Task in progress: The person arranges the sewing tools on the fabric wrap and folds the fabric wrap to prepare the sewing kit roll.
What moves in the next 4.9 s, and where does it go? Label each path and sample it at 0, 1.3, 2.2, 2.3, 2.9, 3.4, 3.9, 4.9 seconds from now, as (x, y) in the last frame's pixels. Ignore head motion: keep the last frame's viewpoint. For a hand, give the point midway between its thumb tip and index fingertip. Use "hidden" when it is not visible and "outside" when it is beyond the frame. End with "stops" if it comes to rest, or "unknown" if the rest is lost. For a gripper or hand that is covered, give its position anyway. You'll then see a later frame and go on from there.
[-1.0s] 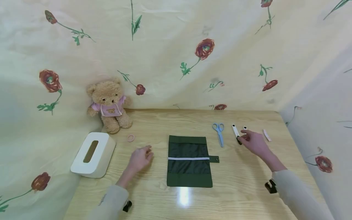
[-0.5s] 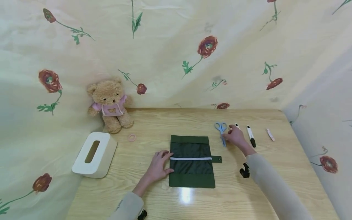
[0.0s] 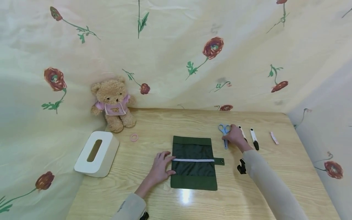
light blue scissors: (225, 135) (222, 136) (196, 139) (194, 140) (182, 142) (178, 144) (178, 147) (177, 153)
right hand: (233, 131) (230, 130) (204, 133) (202, 134) (190, 136) (186, 136) (185, 139) (184, 146)

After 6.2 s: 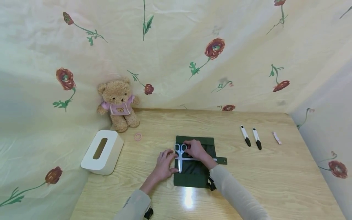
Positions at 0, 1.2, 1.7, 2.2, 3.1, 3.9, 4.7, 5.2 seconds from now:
white thread snips with black cap: (245, 136) (245, 136) (245, 136) (245, 136) (240, 135) (215, 137) (194, 142) (190, 144)
left hand: (184, 163) (189, 160) stops
right hand: (189, 147) (246, 126) (250, 127) (250, 130) (244, 129) (221, 129) (200, 135) (195, 136)

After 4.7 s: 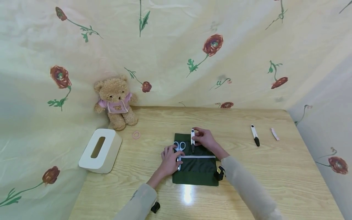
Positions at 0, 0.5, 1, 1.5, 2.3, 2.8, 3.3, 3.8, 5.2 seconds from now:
white thread snips with black cap: (193, 140) (188, 142) (187, 145) (187, 149) (187, 154) stops
left hand: (190, 159) (190, 159) (189, 159) (189, 159) (189, 159) (189, 159) (189, 158) (189, 159) (197, 158)
right hand: (198, 133) (193, 134) (193, 138) (192, 141) (193, 146) (193, 147) (193, 148) (195, 146) (260, 129)

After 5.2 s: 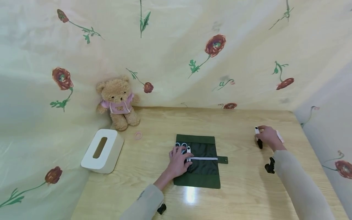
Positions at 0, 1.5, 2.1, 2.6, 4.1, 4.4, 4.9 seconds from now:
white thread snips with black cap: (259, 137) (248, 138) (217, 141) (200, 142) (197, 154) (197, 156) (197, 158)
right hand: (264, 131) (252, 131) (223, 134) (207, 135) (202, 145) (202, 147) (202, 149)

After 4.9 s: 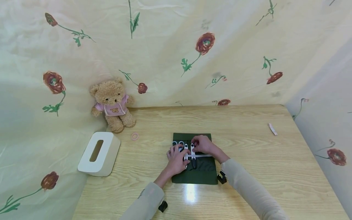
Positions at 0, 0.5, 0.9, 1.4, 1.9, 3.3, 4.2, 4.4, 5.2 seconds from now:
small pink seam ripper: (273, 129) (273, 129) (273, 129) (273, 129) (273, 129) (270, 130) (269, 131) stops
left hand: (196, 157) (196, 157) (196, 157) (202, 157) stops
right hand: (197, 147) (198, 148) (200, 144) (245, 125) (285, 123) (275, 130) (273, 130) stops

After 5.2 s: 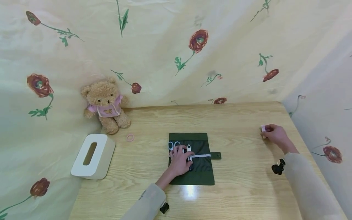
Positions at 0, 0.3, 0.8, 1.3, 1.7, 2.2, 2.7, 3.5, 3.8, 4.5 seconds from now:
small pink seam ripper: (263, 132) (259, 132) (239, 134) (215, 137) (200, 143) (196, 148) (195, 150) stops
right hand: (269, 131) (264, 130) (245, 132) (221, 136) (206, 142) (200, 145) (200, 146) stops

